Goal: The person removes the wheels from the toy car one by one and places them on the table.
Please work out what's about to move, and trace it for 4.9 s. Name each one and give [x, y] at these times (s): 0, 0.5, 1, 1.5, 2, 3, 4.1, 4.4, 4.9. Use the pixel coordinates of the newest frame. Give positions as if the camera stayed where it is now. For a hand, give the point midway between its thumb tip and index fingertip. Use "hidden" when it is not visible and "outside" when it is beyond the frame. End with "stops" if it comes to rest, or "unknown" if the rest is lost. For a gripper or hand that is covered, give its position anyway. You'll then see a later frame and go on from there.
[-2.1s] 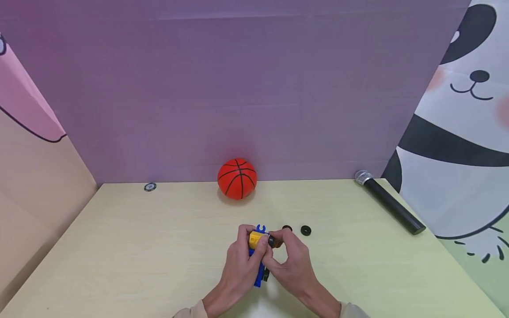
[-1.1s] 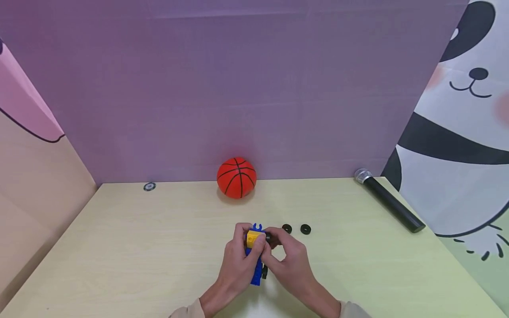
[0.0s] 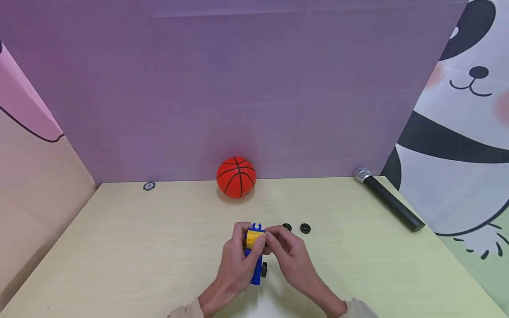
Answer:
black toy wheel: [264, 269] [264, 269] [264, 269] [264, 268] [265, 268] [263, 268] [271, 262] [272, 263] [274, 265]

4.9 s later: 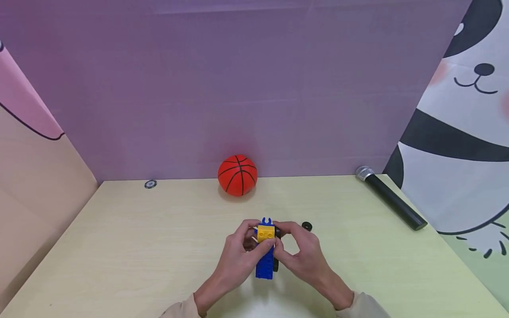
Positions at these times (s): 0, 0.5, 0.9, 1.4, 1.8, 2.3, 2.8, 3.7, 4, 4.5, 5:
blue and yellow toy car: [265, 249] [265, 251] [263, 252] [266, 252] [266, 252] [262, 250] [259, 248] [256, 247] stops
black toy wheel: [278, 232] [277, 234] [276, 233] [279, 234] [279, 235] [276, 232] [288, 226] [326, 220] [328, 225] [325, 226] [324, 227]
left hand: [279, 229] [278, 230] [277, 232] [279, 232] [279, 232] [274, 228] [271, 225] [268, 225] [267, 225] stops
right hand: [284, 230] [283, 226] [281, 230] [283, 231] [282, 230] [281, 225] [292, 221] [331, 218] [332, 222] [329, 223] [333, 217]

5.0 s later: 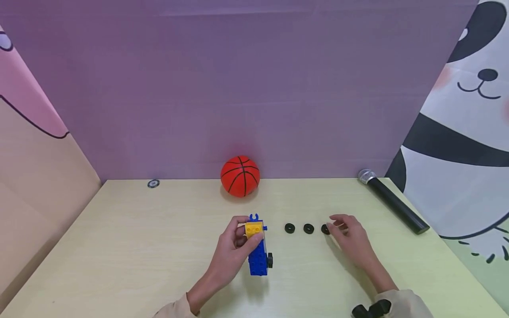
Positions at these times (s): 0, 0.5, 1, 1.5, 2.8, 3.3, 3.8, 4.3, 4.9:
blue and yellow toy car: [257, 246] [260, 243] [267, 235] [269, 235] [270, 237] [273, 237] [271, 236] [274, 236] [268, 231]
black toy wheel: [270, 260] [275, 257] [278, 249] [281, 247] [282, 248] [284, 250] [284, 251] [286, 251] [282, 245]
left hand: [267, 223] [269, 219] [272, 222] [279, 235] [279, 235] [281, 235] [281, 234] [283, 235] [277, 230]
right hand: [335, 219] [295, 239] [283, 243] [285, 241] [286, 242] [288, 248] [288, 248] [288, 248] [288, 242]

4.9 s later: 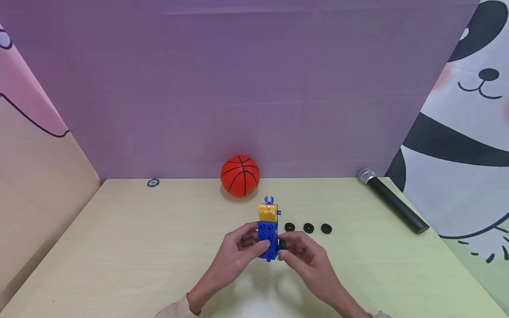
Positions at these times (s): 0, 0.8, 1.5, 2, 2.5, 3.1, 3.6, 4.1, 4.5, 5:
blue and yellow toy car: [268, 231] [266, 229] [260, 229] [260, 230] [260, 230] [260, 231] [257, 234] [267, 266] [269, 258] [265, 260]
black toy wheel: [282, 245] [286, 243] [321, 229] [346, 225] [345, 229] stops
left hand: [277, 229] [274, 227] [269, 226] [270, 228] [269, 228] [268, 229] [264, 230] [273, 255] [264, 252] [259, 253]
right hand: [289, 242] [293, 241] [327, 226] [351, 222] [350, 225] [348, 224] [346, 218] [293, 260] [296, 256] [291, 259]

